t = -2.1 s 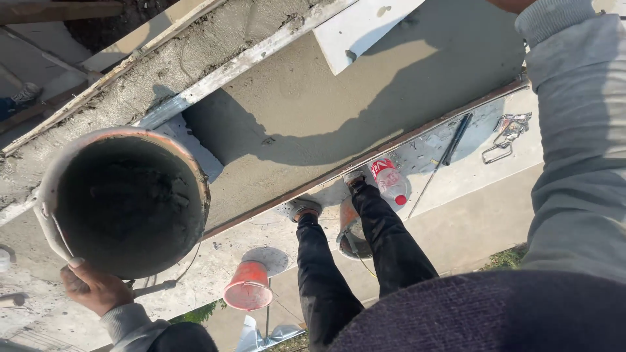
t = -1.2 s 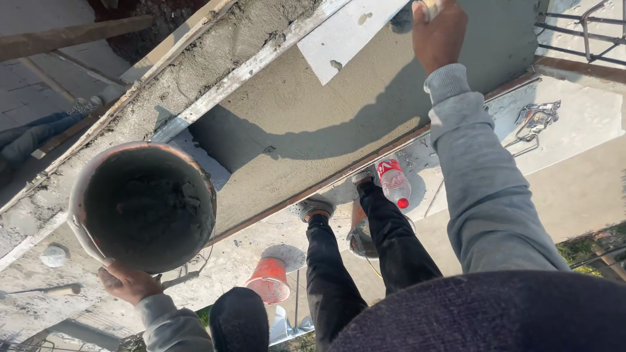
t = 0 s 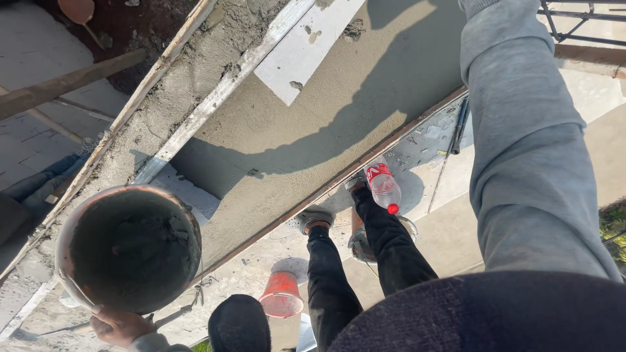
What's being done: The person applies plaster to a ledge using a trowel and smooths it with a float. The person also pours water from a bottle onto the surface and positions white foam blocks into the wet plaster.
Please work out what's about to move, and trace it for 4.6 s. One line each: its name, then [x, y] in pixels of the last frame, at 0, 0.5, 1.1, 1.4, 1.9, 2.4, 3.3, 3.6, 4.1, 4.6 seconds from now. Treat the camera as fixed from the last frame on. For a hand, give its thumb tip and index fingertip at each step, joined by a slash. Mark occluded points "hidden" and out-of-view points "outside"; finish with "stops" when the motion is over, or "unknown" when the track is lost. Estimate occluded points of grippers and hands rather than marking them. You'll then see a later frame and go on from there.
large mortar-coated bucket with wire handle: [129, 250] [131, 247] [130, 248] [139, 238] [140, 256] [149, 270] [131, 265] [136, 267] [134, 265] [140, 255]
wide-bladed trowel with wooden handle: [383, 18] [402, 29] [278, 94] [239, 104] [196, 204] [181, 241] [185, 237] [167, 227] [171, 216] [189, 227]
left hand: [95, 309]/[102, 300] [99, 304]/[112, 294] [100, 308]/[106, 297] [108, 295]/[111, 291] [104, 285]/[120, 285] [113, 285]/[125, 280] [120, 282]/[122, 272] [113, 281]/[119, 270] [109, 278]/[119, 273] [120, 268]/[129, 266]

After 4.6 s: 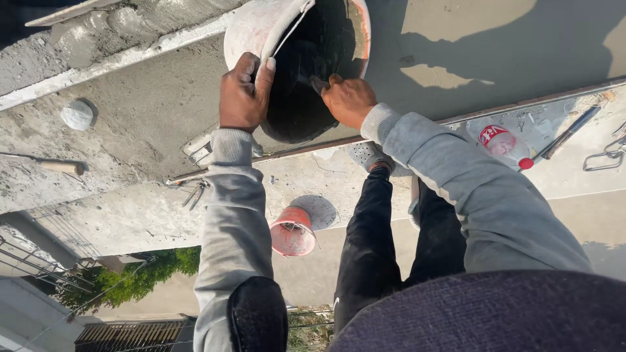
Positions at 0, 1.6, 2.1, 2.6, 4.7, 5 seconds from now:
large mortar-coated bucket with wire handle: [298, 65] [316, 40] [319, 39] [315, 38] [289, 42] [321, 37]
wide-bladed trowel with wooden handle: [315, 83] outside outside hidden hidden outside
left hand: [270, 65]/[265, 75] [269, 53]/[266, 72] [269, 51]/[267, 71] [263, 52]/[259, 73] [252, 60]/[245, 83] [278, 50]/[276, 74]
right hand: [331, 98]/[331, 94] outside outside outside unknown

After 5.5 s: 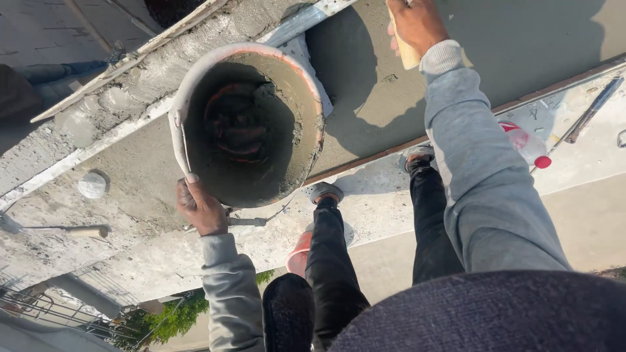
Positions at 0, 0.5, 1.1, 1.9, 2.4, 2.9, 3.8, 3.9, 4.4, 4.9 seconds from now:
large mortar-coated bucket with wire handle: [248, 125] [187, 233] [179, 255] [142, 273] [160, 272] [155, 273] [149, 256] [153, 245] [150, 289] hidden
wide-bladed trowel with wooden handle: [403, 37] [278, 128] [214, 217] [233, 234] [206, 222] [203, 240] [196, 274] [184, 277] [189, 124] [329, 224]
left hand: [188, 178]/[202, 187] [157, 271]/[168, 274] [158, 287]/[163, 296] [147, 316]/[135, 302] [123, 308]/[135, 317] [119, 312]/[133, 320] [127, 305]/[132, 304] [117, 301]/[131, 303] [116, 337]/[133, 339] unknown
right hand: outside/[393, 14] [290, 144]/[299, 142] [235, 229]/[241, 224] [224, 241]/[225, 226] [229, 236]/[231, 218] unknown

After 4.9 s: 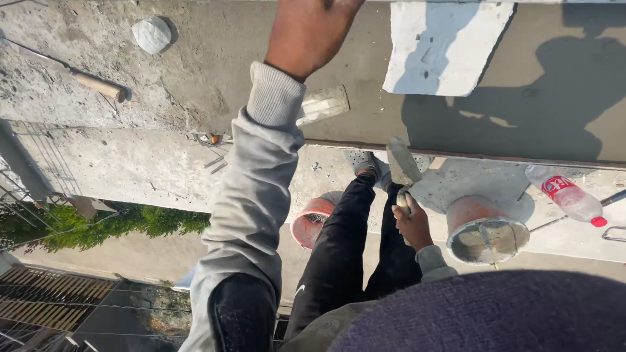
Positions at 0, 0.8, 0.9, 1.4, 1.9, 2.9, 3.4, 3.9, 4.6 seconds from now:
wide-bladed trowel with wooden handle: [405, 174] [433, 165] [427, 154] [407, 20] [445, 28] [405, 10] hidden hidden [342, 30]
right hand: [396, 206]/[404, 193] [427, 193]/[435, 184] [425, 179]/[434, 170] [403, 53]/[419, 42] [448, 18]/[447, 24] [399, 12]/[411, 11] unknown

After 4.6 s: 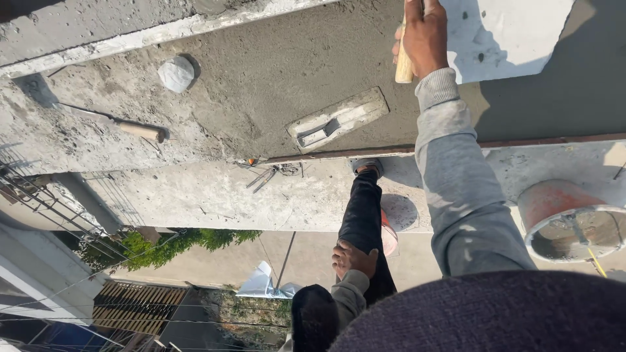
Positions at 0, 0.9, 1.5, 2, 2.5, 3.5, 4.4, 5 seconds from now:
wide-bladed trowel with wooden handle: [406, 41] [316, 46] [285, 26] outside [512, 14] [393, 25] [532, 241] [558, 247]
left hand: [375, 251]/[337, 242] [379, 244]/[342, 237] [385, 249]/[347, 240] [373, 251]/[337, 248] [373, 250]/[337, 241] [387, 243]/[350, 235] [355, 235]/[321, 221] [348, 236]/[318, 213]
right hand: outside/[407, 5] [317, 64]/[330, 55] [288, 43]/[302, 34] [377, 19]/[392, 10] [496, 25]/[499, 25] [382, 60]/[392, 38] [517, 241]/[508, 242] [540, 247]/[541, 253]

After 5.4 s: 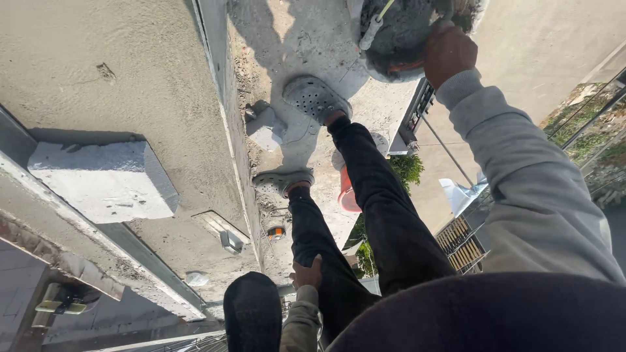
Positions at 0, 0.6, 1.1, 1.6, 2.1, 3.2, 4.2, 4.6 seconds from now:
wide-bladed trowel with wooden handle: [440, 20] [463, 21] [412, 21] [478, 99] [218, 165] [146, 185] [149, 204] [141, 162]
left hand: [318, 254]/[290, 259] [315, 255]/[289, 255] [313, 257]/[281, 261] [326, 245]/[302, 256] [326, 253]/[312, 257] [325, 258]/[323, 259] stops
right hand: [437, 39]/[447, 36] [448, 52]/[460, 51] [409, 35]/[411, 48] [478, 129]/[477, 132] [243, 177]/[249, 168] [155, 193]/[150, 177] [149, 210]/[148, 199] [131, 169]/[137, 156]

